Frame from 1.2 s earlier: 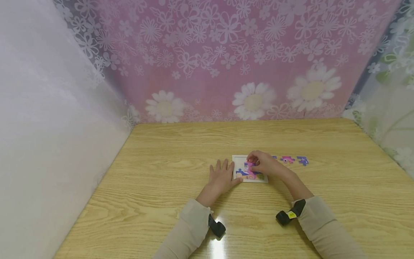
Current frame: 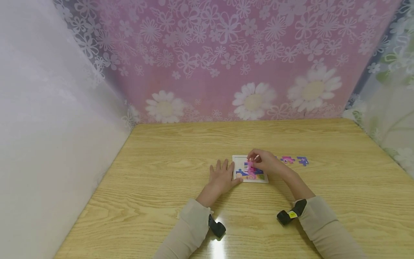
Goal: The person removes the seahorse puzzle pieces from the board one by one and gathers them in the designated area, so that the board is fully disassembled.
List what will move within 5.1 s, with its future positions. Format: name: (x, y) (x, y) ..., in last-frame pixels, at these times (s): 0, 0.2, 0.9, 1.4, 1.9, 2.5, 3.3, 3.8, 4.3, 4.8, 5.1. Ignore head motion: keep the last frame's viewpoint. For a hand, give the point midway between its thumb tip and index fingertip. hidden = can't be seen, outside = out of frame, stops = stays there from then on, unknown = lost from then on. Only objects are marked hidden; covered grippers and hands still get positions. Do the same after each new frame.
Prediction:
pink seahorse body puzzle piece: (250, 166) (251, 166) (255, 164) (270, 163) (285, 165) (294, 170) stops
thin white pick stick: (256, 158) (257, 157) (262, 155) (279, 154) (294, 157) hidden hidden hidden hidden hidden hidden
right hand: (254, 162) (254, 162) (259, 159) (275, 158) (289, 160) (299, 165) stops

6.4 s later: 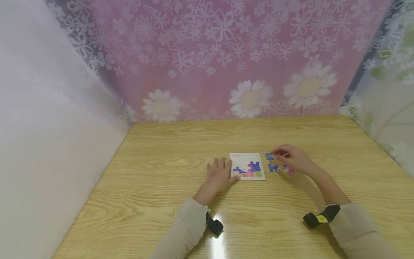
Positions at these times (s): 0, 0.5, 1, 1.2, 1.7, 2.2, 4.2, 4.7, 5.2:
blue puzzle piece with pink tab: (255, 165) (255, 165) (255, 165) (255, 165) (255, 165) (255, 166) (255, 165) (256, 162) (267, 160)
thin white pick stick: hidden (265, 154) (260, 157) (260, 159) hidden hidden (262, 158) (264, 155) (275, 153)
right hand: (277, 155) (262, 154) (260, 158) (260, 161) (259, 164) (259, 164) (260, 161) (262, 159) (272, 157)

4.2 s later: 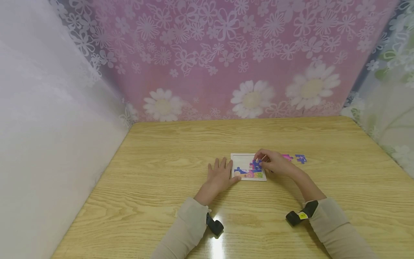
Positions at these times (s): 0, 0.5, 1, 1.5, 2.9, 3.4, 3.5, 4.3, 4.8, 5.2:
blue puzzle piece with pink tab: (257, 165) (258, 162) (269, 160) (283, 160) (308, 167) (306, 169) stops
thin white pick stick: (263, 158) (265, 156) (276, 154) (291, 156) hidden hidden hidden hidden hidden hidden
right hand: (262, 162) (264, 159) (273, 158) (288, 157) (312, 163) (310, 165) stops

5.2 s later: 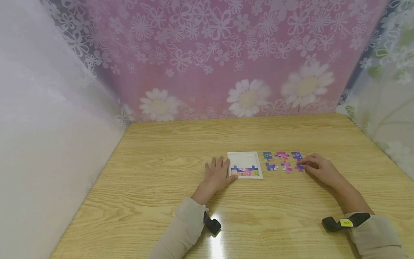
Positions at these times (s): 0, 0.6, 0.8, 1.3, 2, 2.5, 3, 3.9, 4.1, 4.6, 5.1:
thin white pick stick: hidden hidden hidden hidden (263, 151) (246, 154) (242, 160) hidden hidden hidden hidden
right hand: (304, 164) (304, 163) (306, 161) (294, 154) (262, 153) (245, 156) (242, 162) (239, 169) stops

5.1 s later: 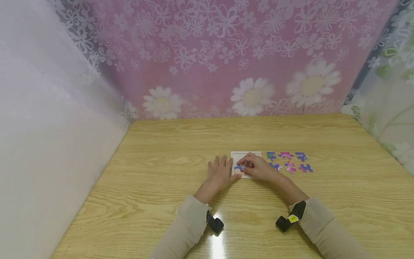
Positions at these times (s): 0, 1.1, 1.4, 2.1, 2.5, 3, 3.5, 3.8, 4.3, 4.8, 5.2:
blue and peach corner puzzle piece: (239, 170) (243, 165) (251, 163) (275, 162) (281, 176) (280, 180) stops
thin white pick stick: hidden (250, 157) (258, 155) (283, 160) (288, 168) hidden hidden hidden hidden hidden hidden
right hand: (244, 166) (248, 161) (256, 158) (279, 162) (284, 170) (284, 175) stops

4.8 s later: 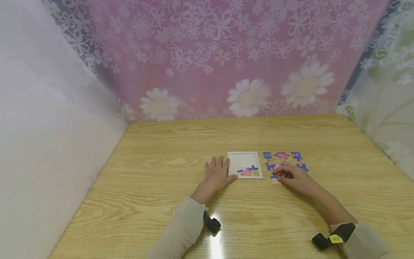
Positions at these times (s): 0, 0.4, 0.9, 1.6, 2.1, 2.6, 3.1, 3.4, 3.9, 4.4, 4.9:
right hand: (280, 175) (279, 175) (279, 175) (269, 169) (252, 164) (247, 167) stops

